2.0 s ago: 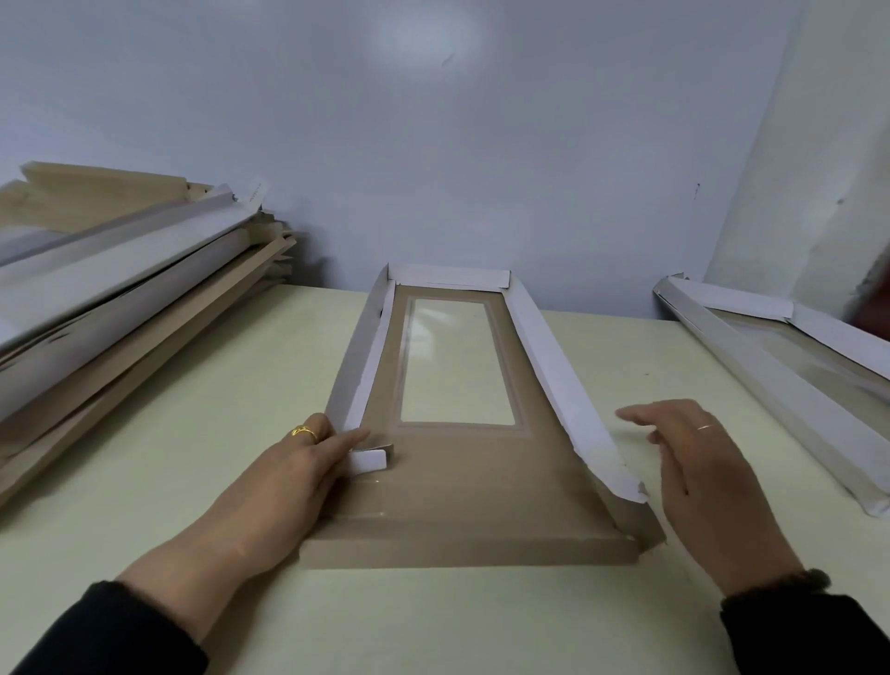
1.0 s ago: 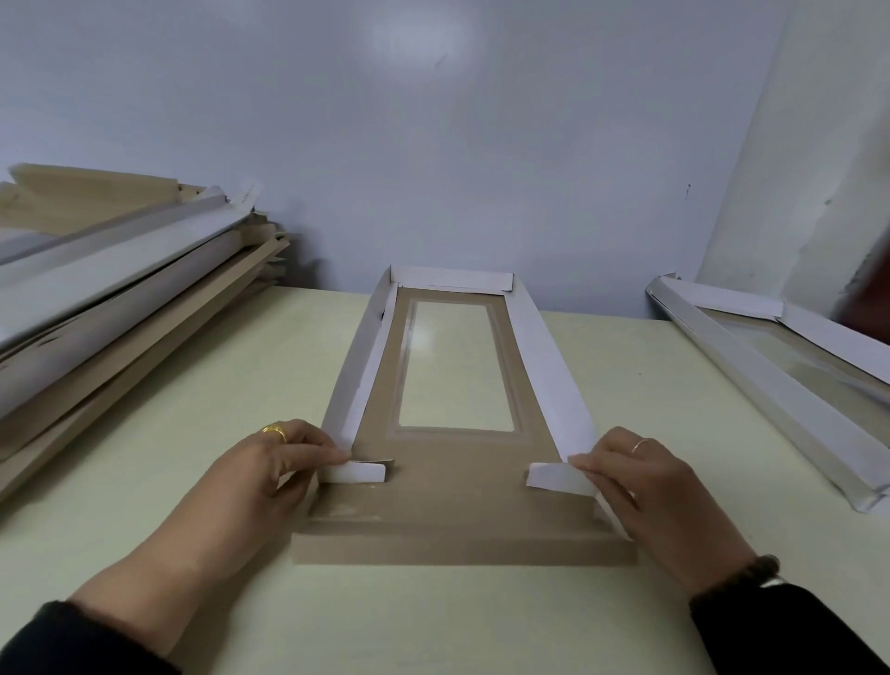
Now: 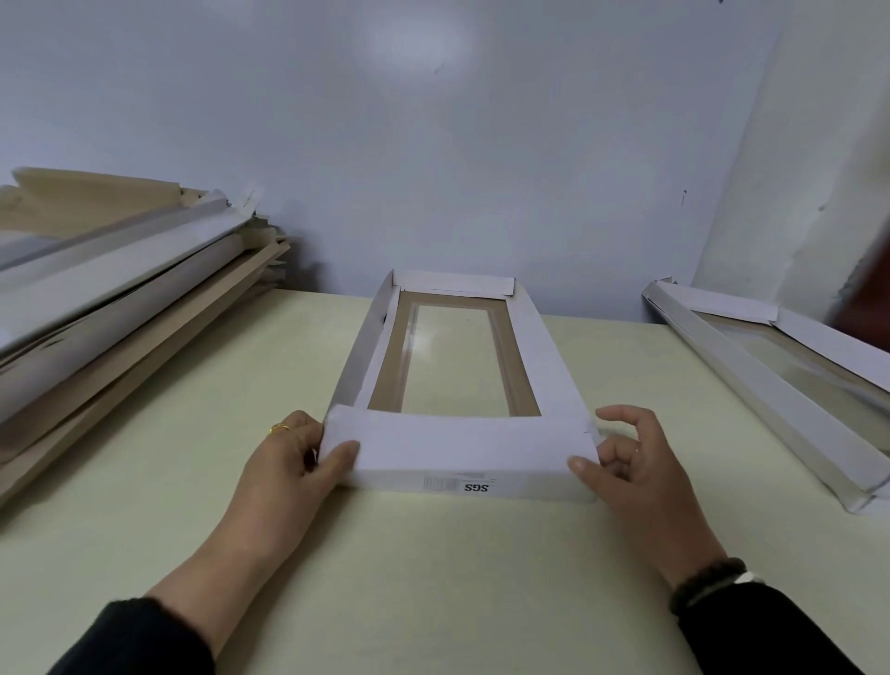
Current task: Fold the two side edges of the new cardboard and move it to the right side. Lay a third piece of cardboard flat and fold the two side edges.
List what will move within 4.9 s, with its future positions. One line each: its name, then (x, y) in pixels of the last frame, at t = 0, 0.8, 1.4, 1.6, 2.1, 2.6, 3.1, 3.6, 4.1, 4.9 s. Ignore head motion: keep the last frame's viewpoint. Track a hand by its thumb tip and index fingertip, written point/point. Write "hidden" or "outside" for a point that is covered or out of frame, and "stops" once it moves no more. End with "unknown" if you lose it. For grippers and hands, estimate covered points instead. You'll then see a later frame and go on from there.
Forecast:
white folded cardboard box lid with window: (453, 379) (443, 383) (440, 388) (440, 389) (438, 389) (464, 380) (463, 378) (458, 370) (489, 371) (634, 310)
left hand: (348, 438)/(320, 477) (441, 489)/(402, 511) (462, 482)/(451, 489) (461, 483)/(447, 489) (459, 483)/(440, 498) (385, 485)/(378, 472) (395, 487)/(347, 486) (397, 475)/(360, 496) (460, 488)/(504, 468) (432, 487)/(454, 466)
right hand: (569, 457)/(587, 423) (531, 490)/(562, 513) (541, 447)/(507, 456) (536, 442)/(526, 467) (507, 507)/(546, 508) (572, 478)/(594, 492) (569, 473)/(593, 491) (571, 471)/(583, 485) (459, 521)/(475, 501) (695, 399)/(705, 424)

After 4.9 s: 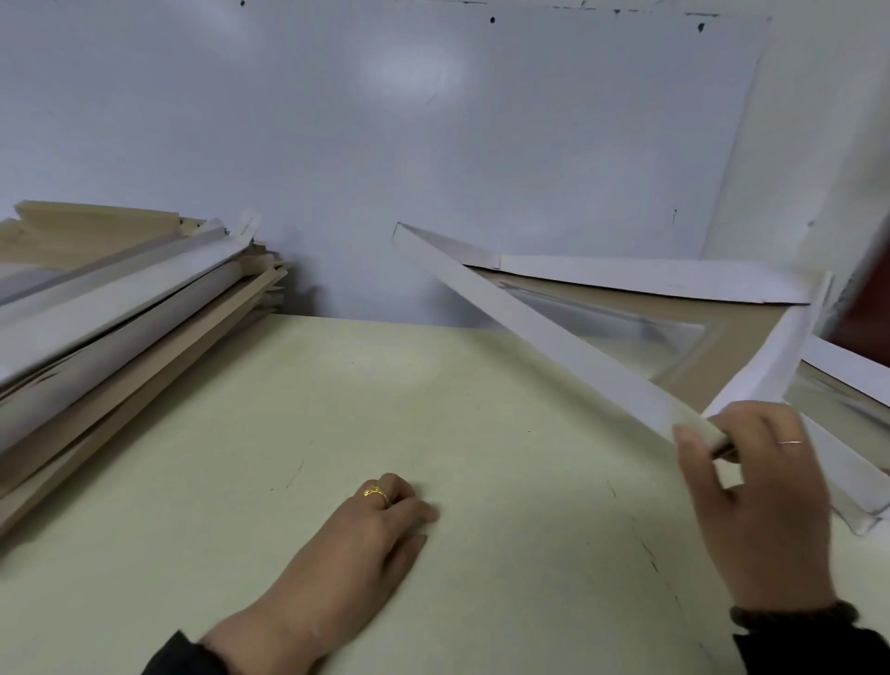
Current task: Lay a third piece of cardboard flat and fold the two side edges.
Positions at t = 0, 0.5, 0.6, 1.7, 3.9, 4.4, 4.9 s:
white folded cardboard box lid with window: (626, 334) hidden hidden (791, 369) stops
brown and white cardboard blank with window: (47, 281) (47, 281) (47, 281) (47, 281) (368, 418) (452, 415) (450, 407)

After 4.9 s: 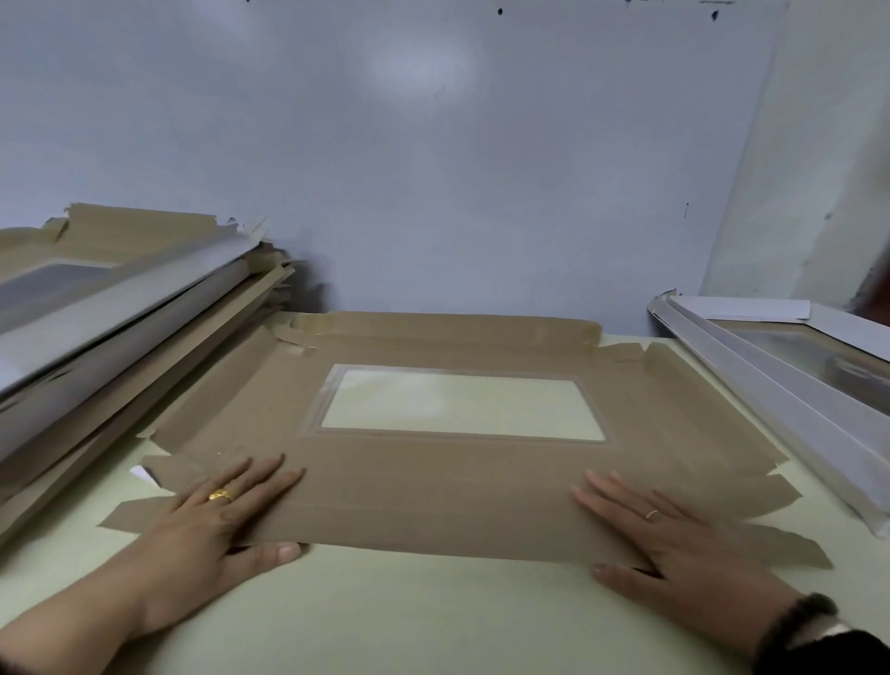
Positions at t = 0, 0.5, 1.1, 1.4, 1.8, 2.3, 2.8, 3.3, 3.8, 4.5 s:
brown and white cardboard blank with window: (459, 405) (456, 410) (456, 419) (459, 420) (458, 421) (461, 420) (457, 427) stops
left hand: (261, 570)/(293, 442) (204, 494)/(228, 485) (283, 505)/(311, 476) (440, 538)/(449, 462) (292, 564)/(317, 481) (223, 498)/(240, 488) (230, 470)/(209, 486) (274, 470)/(318, 438) (428, 475)/(422, 429) (269, 462)/(263, 423)
right hand: (583, 561)/(576, 470) (698, 529)/(697, 533) (664, 512)/(619, 465) (465, 533)/(442, 472) (630, 546)/(601, 482) (691, 515)/(674, 507) (682, 489)/(693, 500) (656, 469)/(642, 436) (459, 491)/(451, 437) (661, 488)/(659, 446)

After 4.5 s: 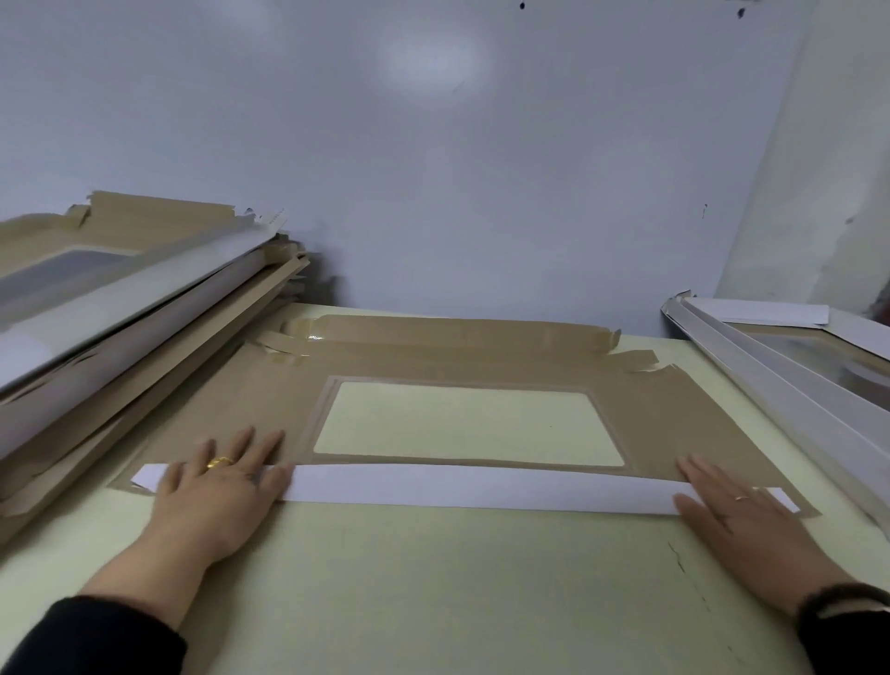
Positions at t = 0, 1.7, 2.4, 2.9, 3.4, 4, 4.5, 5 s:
brown and white cardboard blank with window: (466, 423) hidden (420, 470) (480, 408) (486, 405) (475, 406) (472, 414) (474, 414)

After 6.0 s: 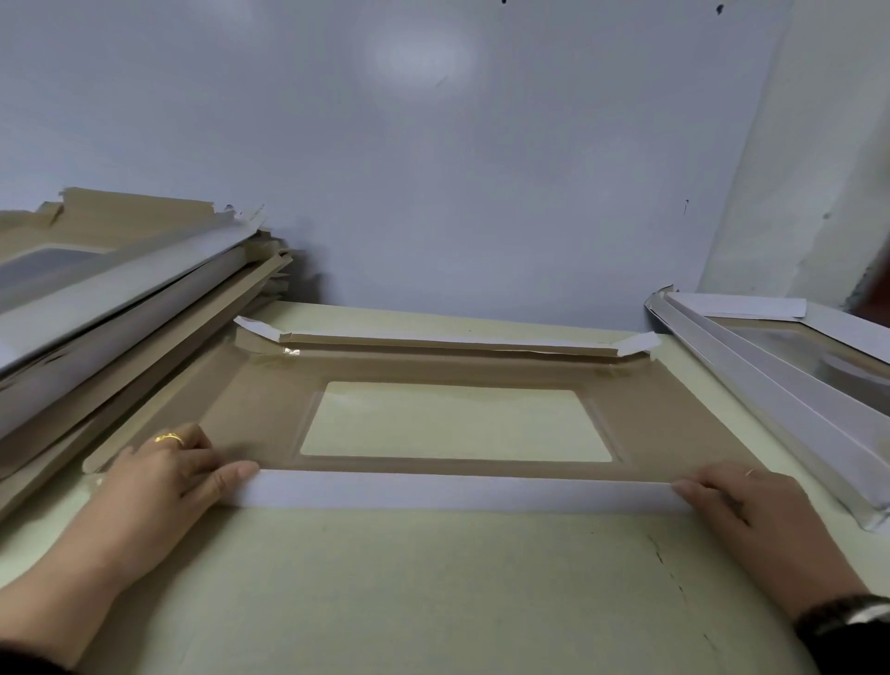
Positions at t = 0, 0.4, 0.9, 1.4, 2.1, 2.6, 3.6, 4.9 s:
brown and white cardboard blank with window: (453, 422) (458, 425) (458, 426) (457, 426) (478, 407) (430, 404) (429, 386) (427, 383)
left hand: (261, 462)/(228, 504) (259, 454)/(233, 466) (449, 491)/(447, 433) (289, 456)/(283, 419) (352, 482)/(342, 444) (400, 539)/(425, 488) (490, 607)/(485, 551) (336, 544)/(371, 486)
right hand: (672, 480)/(681, 508) (658, 481)/(698, 493) (452, 498)/(443, 440) (628, 471)/(614, 434) (600, 485)/(601, 504) (454, 522)/(452, 486) (458, 599)/(447, 589) (526, 510)/(513, 447)

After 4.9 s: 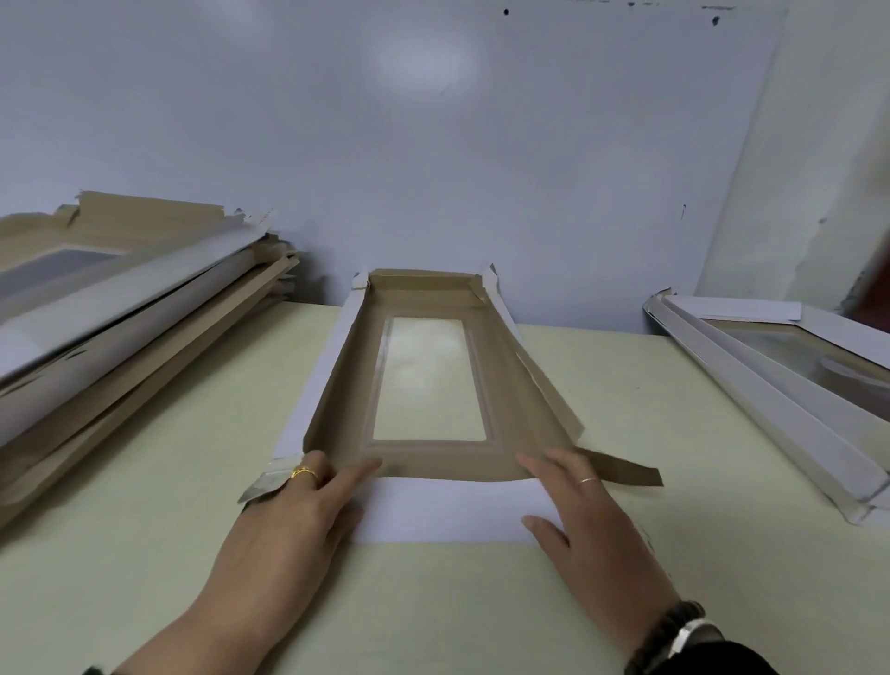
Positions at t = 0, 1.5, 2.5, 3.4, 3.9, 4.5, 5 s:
left hand: (342, 531)/(376, 476) (419, 469)/(405, 426) (410, 473)/(403, 486) (259, 442)/(292, 447) (264, 501)/(293, 486) (315, 465)/(351, 475) (304, 464)/(345, 447)
right hand: (524, 500)/(511, 441) (498, 495)/(493, 478) (483, 505)/(526, 506) (507, 621)/(484, 581) (437, 642)/(423, 595) (641, 426)/(636, 435) (601, 514)/(582, 518)

